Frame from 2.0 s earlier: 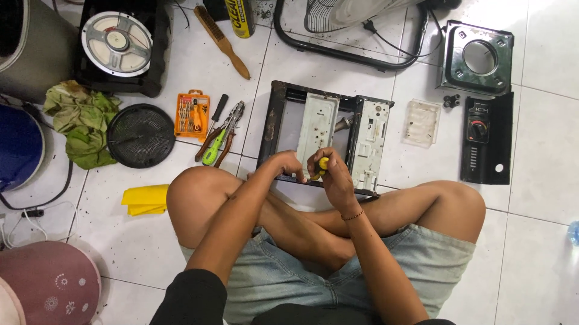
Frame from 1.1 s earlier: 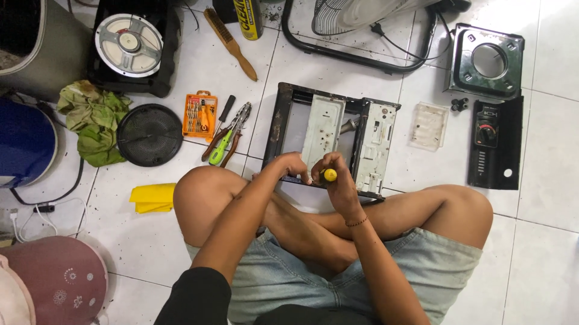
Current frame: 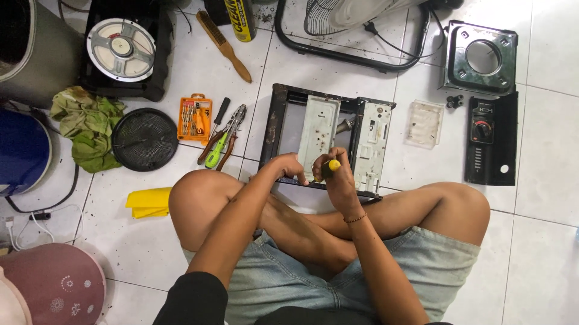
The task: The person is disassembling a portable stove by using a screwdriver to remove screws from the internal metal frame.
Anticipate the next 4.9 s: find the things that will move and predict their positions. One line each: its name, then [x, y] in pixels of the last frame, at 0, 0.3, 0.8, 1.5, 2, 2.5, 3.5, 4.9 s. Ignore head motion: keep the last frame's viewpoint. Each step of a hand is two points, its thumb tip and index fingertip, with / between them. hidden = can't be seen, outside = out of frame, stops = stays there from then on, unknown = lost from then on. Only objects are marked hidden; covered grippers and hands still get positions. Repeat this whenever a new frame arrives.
yellow and black screwdriver: [329, 169] [328, 169] [327, 177] [328, 172] [327, 169] [333, 178] [327, 177] [321, 186]
right hand: [345, 163]/[327, 157] [349, 159]/[322, 160] [339, 170]/[324, 165] [345, 164]/[321, 163] [344, 165]/[324, 161] [347, 177]/[330, 172] [342, 171]/[331, 166] [334, 179]/[314, 179]

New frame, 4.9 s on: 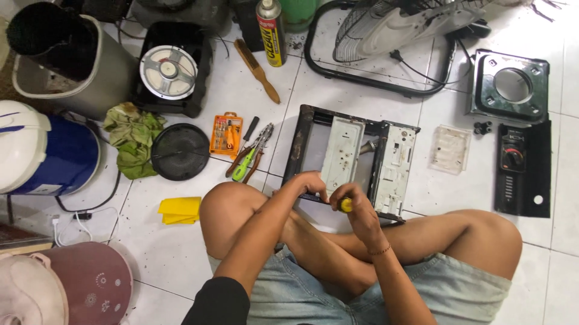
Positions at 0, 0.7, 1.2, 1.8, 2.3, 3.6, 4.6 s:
yellow and black screwdriver: [344, 205] [345, 193] [340, 192] [321, 215] [322, 211] [329, 213] [329, 213]
left hand: [326, 204]/[327, 187] [325, 202]/[325, 187] [325, 201]/[327, 186] [323, 203]/[324, 187] [321, 204]/[324, 188] [323, 199]/[324, 184] [331, 170]/[325, 169]
right hand: [357, 199]/[337, 198] [358, 189]/[340, 185] [343, 194]/[339, 181] [317, 224]/[318, 213] [328, 208]/[331, 207] [333, 202]/[334, 206] [448, 160]/[451, 156]

